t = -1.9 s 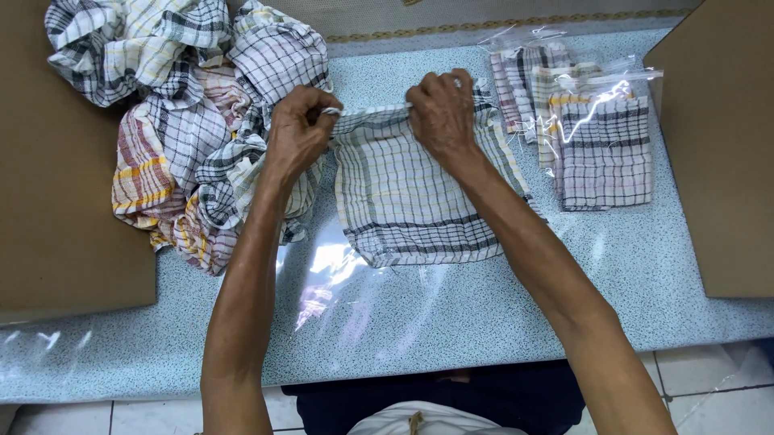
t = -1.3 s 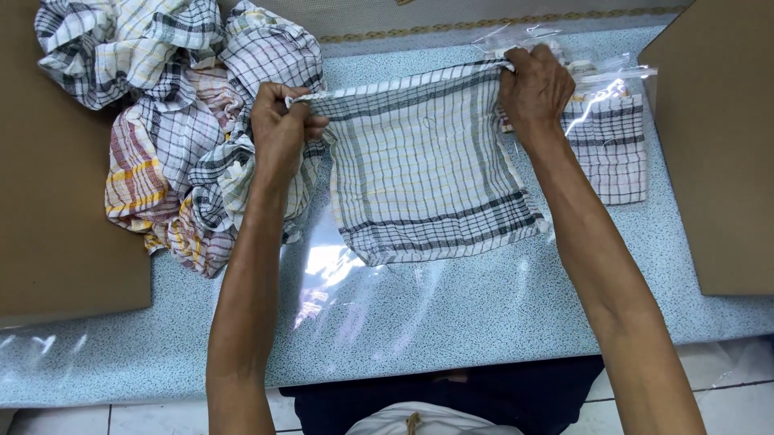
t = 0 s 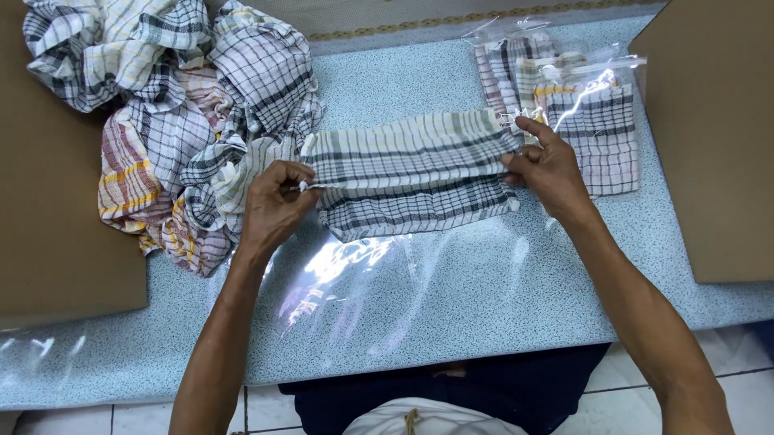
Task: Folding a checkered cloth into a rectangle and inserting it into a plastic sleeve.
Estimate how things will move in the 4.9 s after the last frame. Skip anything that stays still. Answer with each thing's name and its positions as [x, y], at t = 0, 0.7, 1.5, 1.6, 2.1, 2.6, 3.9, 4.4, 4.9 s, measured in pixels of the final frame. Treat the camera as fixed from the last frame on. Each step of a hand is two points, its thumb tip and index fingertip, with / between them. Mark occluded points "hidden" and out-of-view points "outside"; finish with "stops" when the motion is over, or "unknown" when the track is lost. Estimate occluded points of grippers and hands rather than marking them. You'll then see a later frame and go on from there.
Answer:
white checkered cloth with dark and yellow stripes: [411, 173] [413, 183] stops
left hand: [314, 192]/[306, 186] [324, 237]/[320, 230] [319, 246]/[323, 238] [318, 248]/[323, 238] [334, 250]/[328, 236] [430, 242]/[430, 224] [334, 242]/[343, 232] [328, 249]/[319, 213] [340, 247]/[337, 233]
right hand: [508, 158]/[519, 126] [521, 197]/[521, 186] [519, 209]/[513, 202] [515, 213]/[509, 210] [492, 231]/[486, 219] [469, 226]/[463, 223] [416, 247]/[410, 225] [365, 233]/[361, 229] [365, 232]/[353, 228]

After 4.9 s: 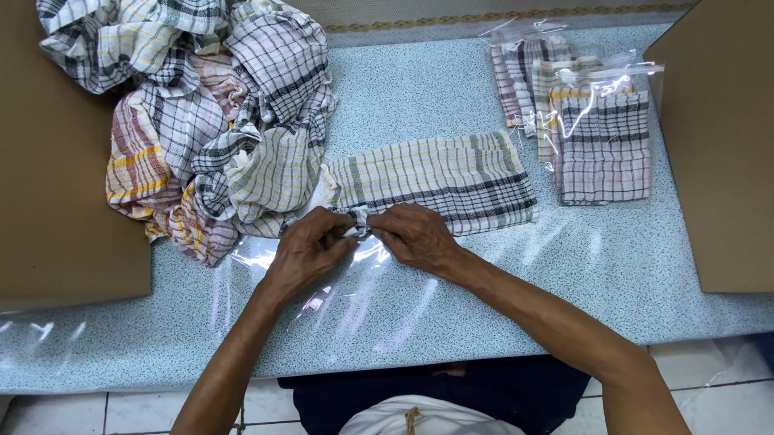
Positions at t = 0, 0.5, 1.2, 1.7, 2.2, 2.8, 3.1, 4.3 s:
white checkered cloth with dark and yellow stripes: [429, 186] [430, 187] [424, 185] [424, 201] [423, 200] [422, 196] [425, 197] [428, 198]
left hand: [352, 243]/[350, 228] [342, 248]/[348, 232] [329, 237]/[336, 227] [335, 266]/[345, 230] [445, 212]/[439, 165] [449, 219]/[440, 170] [449, 220]/[439, 170] [369, 260]/[376, 235]
right hand: [378, 228]/[367, 224] [378, 241]/[362, 237] [429, 216]/[410, 209] [513, 250]/[503, 226] [441, 204]/[439, 164] [454, 204]/[463, 162] [465, 196]/[478, 150] [484, 226]/[484, 185]

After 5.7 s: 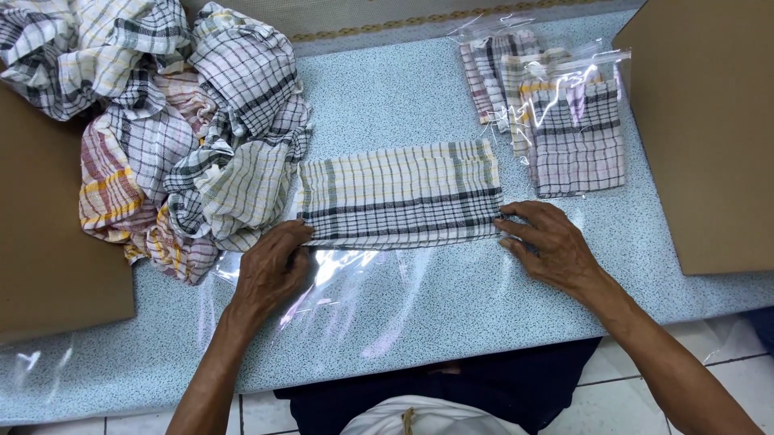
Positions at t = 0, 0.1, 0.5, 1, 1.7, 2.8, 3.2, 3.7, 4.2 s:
white checkered cloth with dark and yellow stripes: [399, 197] [399, 198] [422, 220] [399, 199] stops
left hand: [303, 251]/[311, 243] [301, 250]/[310, 244] [300, 253]/[315, 251] [291, 179]/[292, 172] [409, 188]/[407, 147] [355, 177]/[363, 145] [319, 237]/[312, 226] [311, 267]/[300, 236] [376, 236]/[369, 195]
right hand: [505, 239]/[497, 227] [505, 237]/[497, 229] [573, 222]/[551, 214] [490, 139]/[489, 133] [408, 212]/[413, 166] [404, 198]/[398, 164] [367, 219]/[359, 183] [372, 209]/[372, 170] [373, 213]/[367, 173]

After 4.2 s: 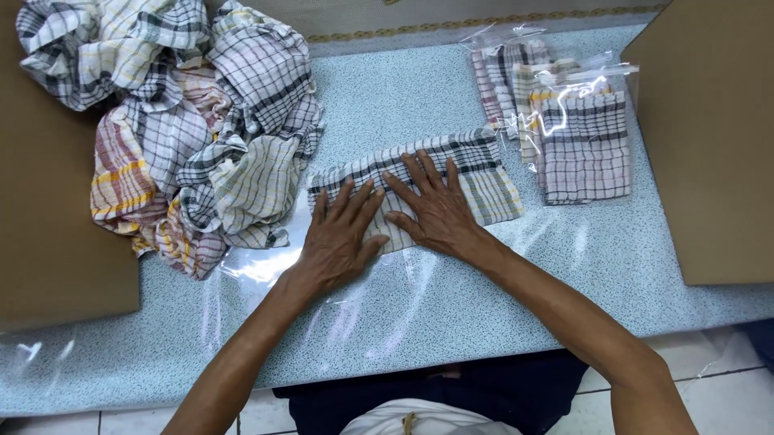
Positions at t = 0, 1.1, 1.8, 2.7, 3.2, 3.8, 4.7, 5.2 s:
white checkered cloth with dark and yellow stripes: [414, 195] [414, 226] [409, 228] [409, 253] [436, 293] [417, 317] [415, 201] [420, 203]
left hand: [389, 235]/[383, 195] [431, 298]/[436, 256] [447, 307]/[451, 274] [429, 330]/[437, 316] [425, 372]/[441, 361] [379, 215]/[377, 211] [382, 133]/[392, 106] [409, 168]/[406, 132]
right hand: [387, 213]/[382, 174] [475, 260]/[469, 226] [497, 244]/[494, 217] [468, 388]/[435, 294] [521, 353]/[508, 342] [458, 221]/[457, 208] [430, 115]/[431, 78] [442, 164]/[443, 140]

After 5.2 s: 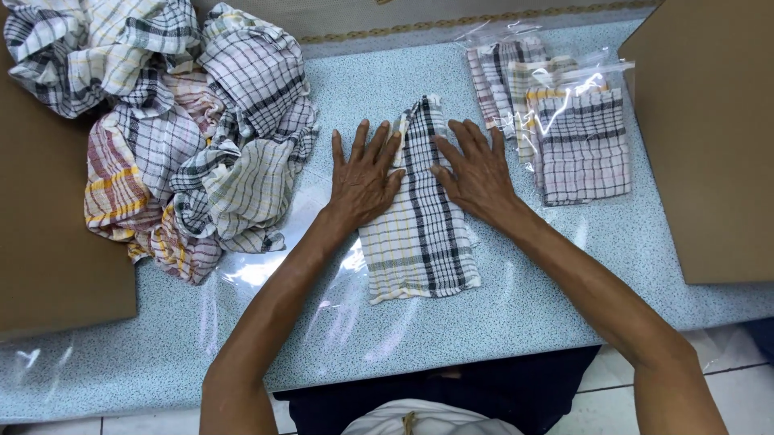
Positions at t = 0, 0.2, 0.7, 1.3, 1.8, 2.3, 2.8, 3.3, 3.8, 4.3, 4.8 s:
white checkered cloth with dark and yellow stripes: [414, 205] [415, 208] [409, 206] [407, 206] [406, 193] stops
left hand: [402, 171]/[399, 134] [403, 207]/[406, 187] [380, 297]/[378, 292] [382, 307]/[387, 274] [369, 240]/[360, 212] [356, 228]/[352, 199] [361, 221]/[357, 193] [372, 247]/[355, 193] [358, 225]/[350, 189] [400, 271]/[409, 234] [382, 221]/[391, 197]
right hand: [435, 166]/[436, 142] [443, 203]/[435, 186] [403, 323]/[401, 283] [446, 276]/[430, 268] [449, 236]/[441, 212] [449, 216]/[446, 194] [447, 210]/[454, 178] [429, 236]/[426, 196] [436, 224]/[431, 194] [407, 271]/[401, 227] [422, 258]/[431, 205]

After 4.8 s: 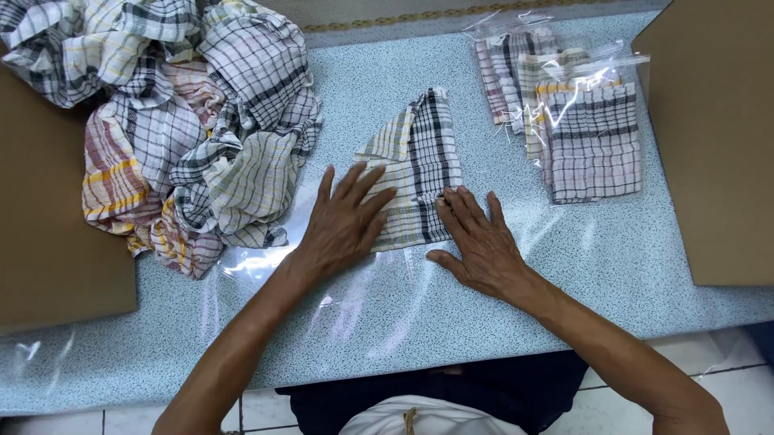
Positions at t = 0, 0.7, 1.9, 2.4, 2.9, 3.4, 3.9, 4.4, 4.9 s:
white checkered cloth with dark and yellow stripes: [411, 181] [401, 175] [435, 230] [428, 219] [432, 222] [430, 214] [417, 214] [428, 216] [432, 216]
left hand: [387, 216]/[396, 192] [380, 262]/[395, 243] [376, 241]/[388, 241] [367, 206]/[368, 188] [376, 220]/[377, 204] [369, 199]/[371, 189] [415, 222]/[420, 178] [420, 232]/[416, 185] [368, 207]/[375, 187]
right hand: [427, 254]/[436, 200] [440, 243]/[430, 207] [492, 248]/[480, 231] [460, 192]/[462, 188] [472, 206]/[474, 202] [468, 186]/[474, 171] [420, 220]/[420, 184] [415, 225]/[428, 173] [419, 220]/[431, 171]

